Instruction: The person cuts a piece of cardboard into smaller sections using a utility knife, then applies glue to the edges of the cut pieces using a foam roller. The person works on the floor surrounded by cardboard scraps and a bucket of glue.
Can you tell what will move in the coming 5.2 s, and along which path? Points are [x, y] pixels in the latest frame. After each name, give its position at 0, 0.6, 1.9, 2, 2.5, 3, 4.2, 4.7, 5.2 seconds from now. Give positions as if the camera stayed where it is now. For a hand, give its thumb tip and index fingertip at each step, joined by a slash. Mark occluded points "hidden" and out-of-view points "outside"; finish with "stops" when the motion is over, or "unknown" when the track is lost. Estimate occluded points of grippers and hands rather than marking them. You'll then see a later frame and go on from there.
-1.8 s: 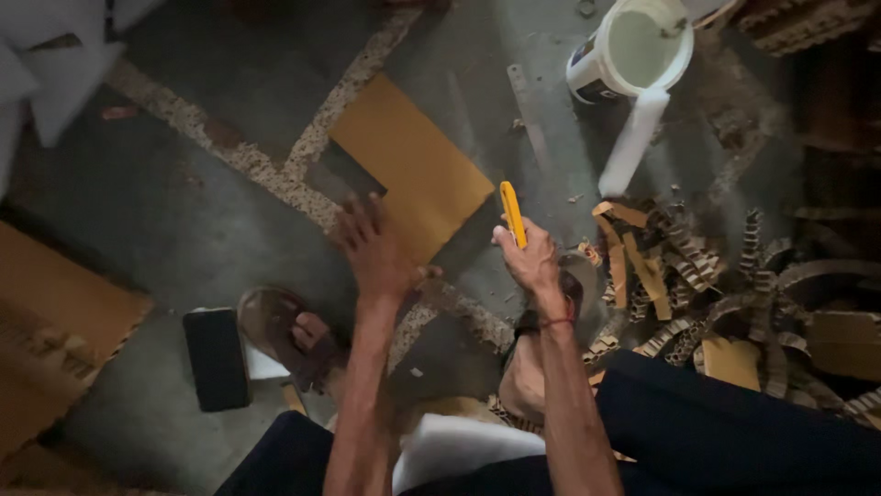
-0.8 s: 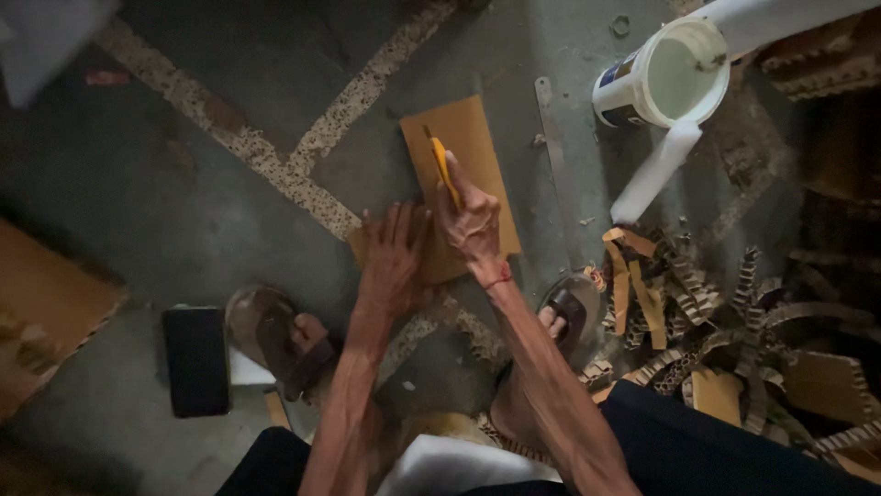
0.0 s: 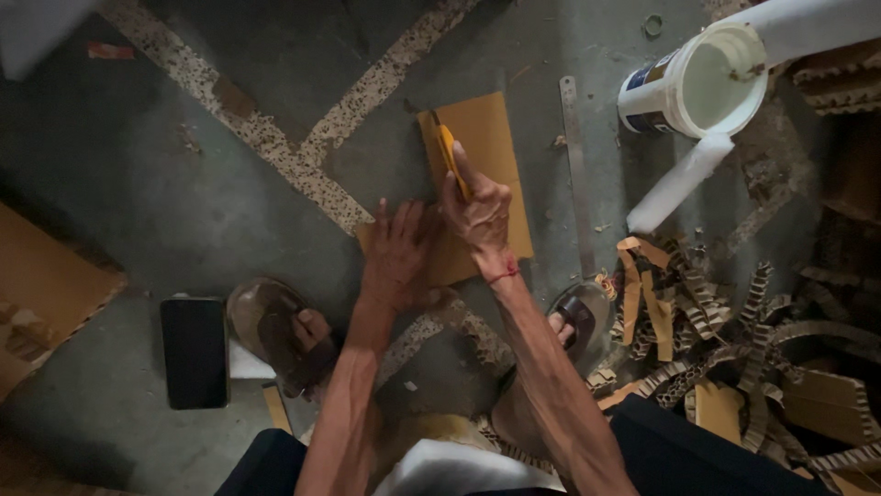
yellow utility knife: [453, 157] [450, 157] [451, 158] [453, 159] [453, 159] [454, 156] [456, 155] [459, 176] [480, 206]
right hand: [453, 170]/[457, 134] [454, 172]/[456, 135] [458, 174]/[459, 137] [459, 175]/[459, 139] [458, 175]/[460, 145] [459, 169]/[460, 156] [461, 174]/[455, 149] [461, 193]/[461, 158] [486, 217]/[479, 184]

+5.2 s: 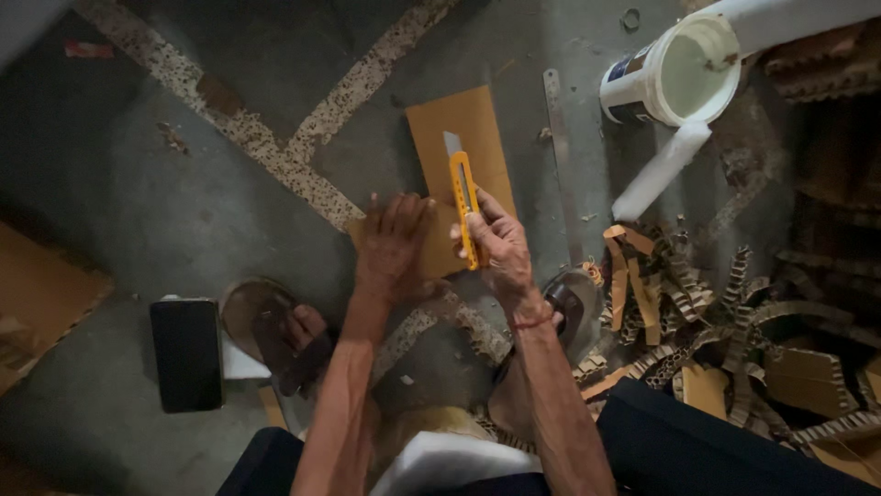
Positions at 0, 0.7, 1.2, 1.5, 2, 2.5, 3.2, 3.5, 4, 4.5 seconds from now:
yellow utility knife: [465, 204] [465, 211] [450, 167] [442, 161] [441, 150] [434, 139] [444, 168] [455, 190] [459, 213] [464, 229]
left hand: [445, 289]/[427, 202] [431, 289]/[429, 200] [430, 265]/[428, 218] [438, 292]/[428, 219] [450, 295]/[428, 212] [446, 292]/[424, 207] [444, 294]/[424, 204] [435, 264]/[428, 205] [428, 246]/[430, 189] [434, 279]/[422, 194]
right hand: [472, 215]/[464, 182] [473, 217]/[467, 193] [444, 182]/[456, 147] [446, 181]/[445, 140] [442, 163]/[434, 145] [442, 155]/[437, 139] [437, 188]/[441, 155] [443, 207]/[456, 165] [459, 231]/[458, 193] [466, 253]/[466, 205]

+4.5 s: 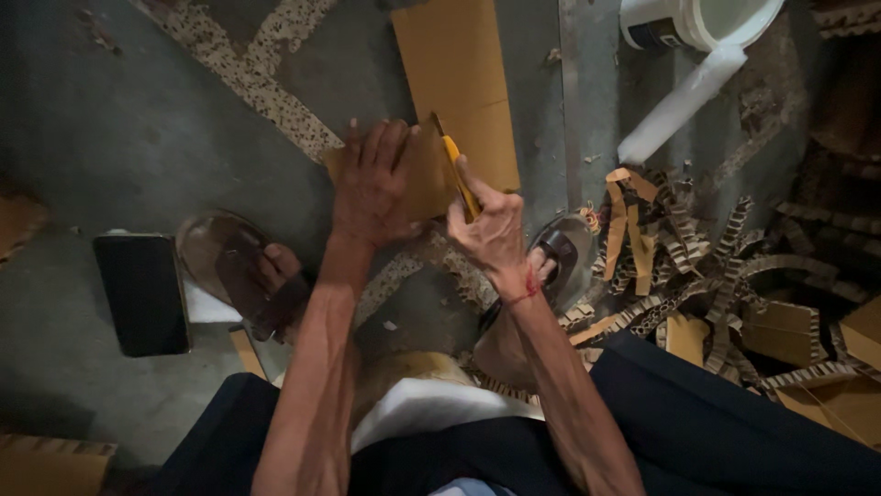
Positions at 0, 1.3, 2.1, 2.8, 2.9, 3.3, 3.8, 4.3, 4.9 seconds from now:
L-shaped brown cardboard piece: [446, 110] [449, 105] [452, 102] [437, 100] [432, 103] [427, 98] [434, 99] [436, 95] [437, 104]
yellow utility knife: [458, 172] [473, 214] [476, 237] [496, 176] [477, 126] [420, 56] [418, 45] [431, 65] [450, 161]
left hand: [422, 228]/[411, 127] [426, 219]/[414, 121] [447, 210]/[416, 116] [417, 213]/[408, 118] [411, 218]/[402, 122] [413, 215]/[397, 111] [412, 208]/[399, 111] [416, 215]/[402, 110] [414, 213]/[403, 121]
right hand: [459, 199]/[462, 143] [473, 238]/[476, 197] [475, 267]/[478, 224] [498, 201]/[514, 152] [475, 147]/[490, 97] [419, 76]/[430, 30] [430, 71]/[430, 51] [435, 107]/[456, 83] [455, 194]/[454, 150]

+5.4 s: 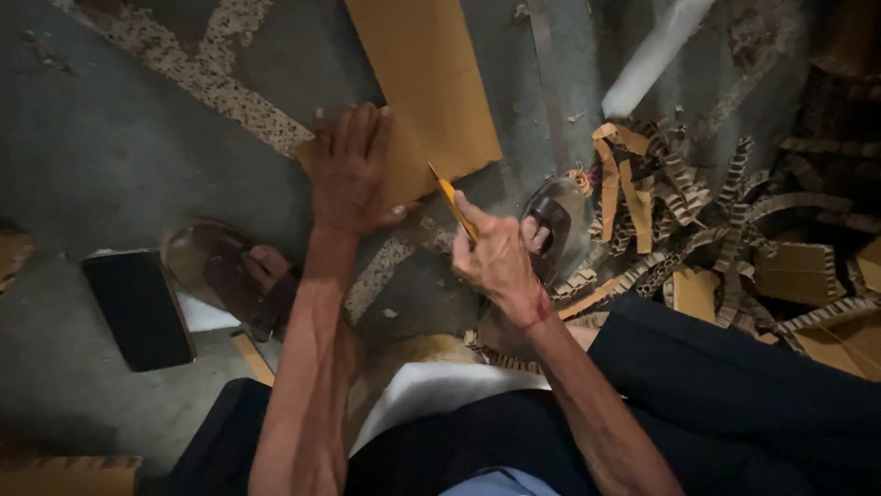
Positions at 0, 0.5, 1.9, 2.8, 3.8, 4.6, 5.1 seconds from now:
L-shaped brown cardboard piece: [413, 90] [415, 88] [408, 90] [416, 86] [405, 99] [377, 107] [367, 111]
yellow utility knife: [457, 207] [460, 228] [412, 156] [446, 232] [486, 184] [500, 149] [496, 170]
left hand: [418, 205]/[381, 113] [433, 199]/[384, 109] [403, 208]/[374, 113] [412, 183]/[380, 107] [416, 201]/[372, 110] [361, 190]/[265, 121] [339, 186]/[286, 79]
right hand: [463, 234]/[458, 192] [464, 247]/[463, 209] [425, 190]/[413, 144] [450, 259]/[449, 214] [465, 177]/[473, 167] [485, 158]/[491, 140] [482, 180]/[488, 166]

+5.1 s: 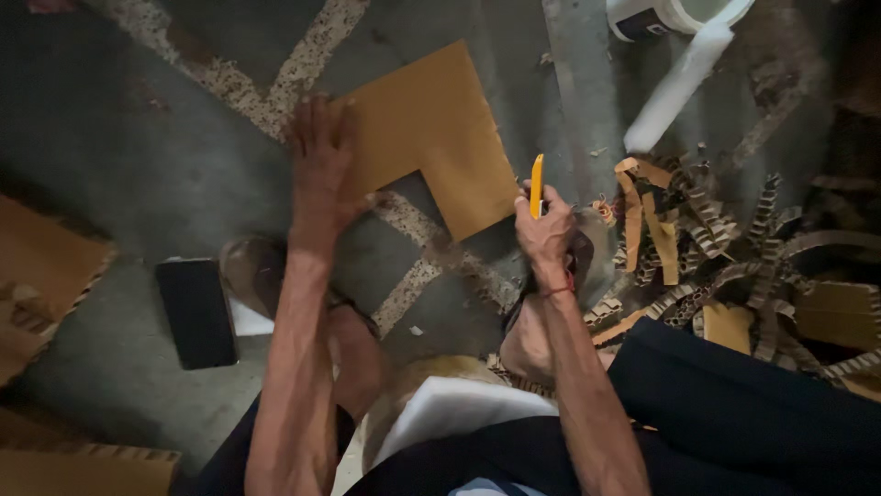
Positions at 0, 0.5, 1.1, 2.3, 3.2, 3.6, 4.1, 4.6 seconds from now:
yellow utility knife: [535, 187] [533, 187] [530, 189] [531, 189] [531, 188] [532, 190] [532, 187] [522, 66]
left hand: [389, 200]/[350, 105] [393, 203]/[352, 103] [404, 206]/[350, 104] [404, 209]/[353, 105] [402, 208]/[354, 104] [404, 209]/[353, 106] [409, 201]/[353, 103] [463, 201]/[364, 206]
right hand: [523, 197]/[528, 184] [520, 196]/[527, 182] [518, 198]/[523, 183] [522, 198]/[525, 182] [523, 199]/[525, 184] [523, 199]/[526, 184] [524, 197]/[526, 182] [501, 62]/[502, 32]

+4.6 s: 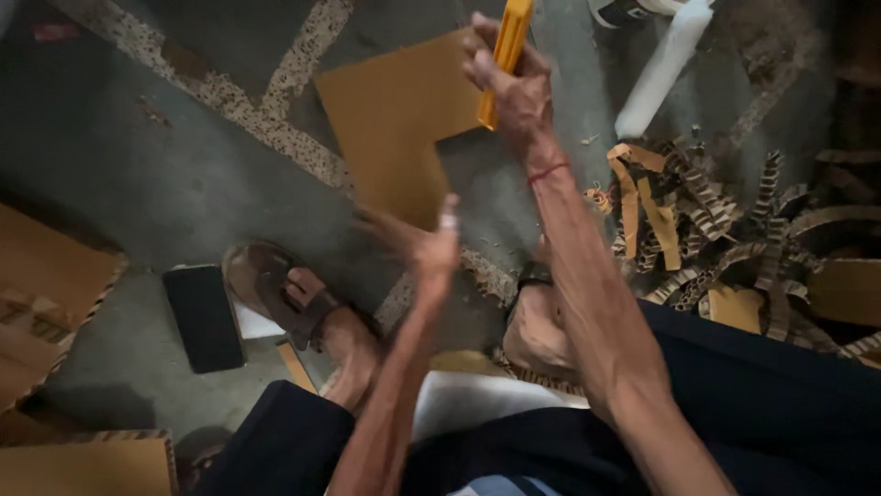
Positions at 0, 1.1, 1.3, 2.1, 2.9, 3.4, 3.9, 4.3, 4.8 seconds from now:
L-shaped brown cardboard piece: [402, 118] [394, 162] [402, 155] [412, 165] stops
yellow utility knife: [504, 61] [525, 174] [493, 207] [471, 206] stops
left hand: [455, 198]/[357, 208] [398, 216]/[326, 169] [450, 261]/[433, 178] [434, 254]/[444, 181] stops
right hand: [483, 58]/[482, 28] [505, 180]/[506, 167] [503, 198]/[483, 188] [470, 219]/[479, 180] stops

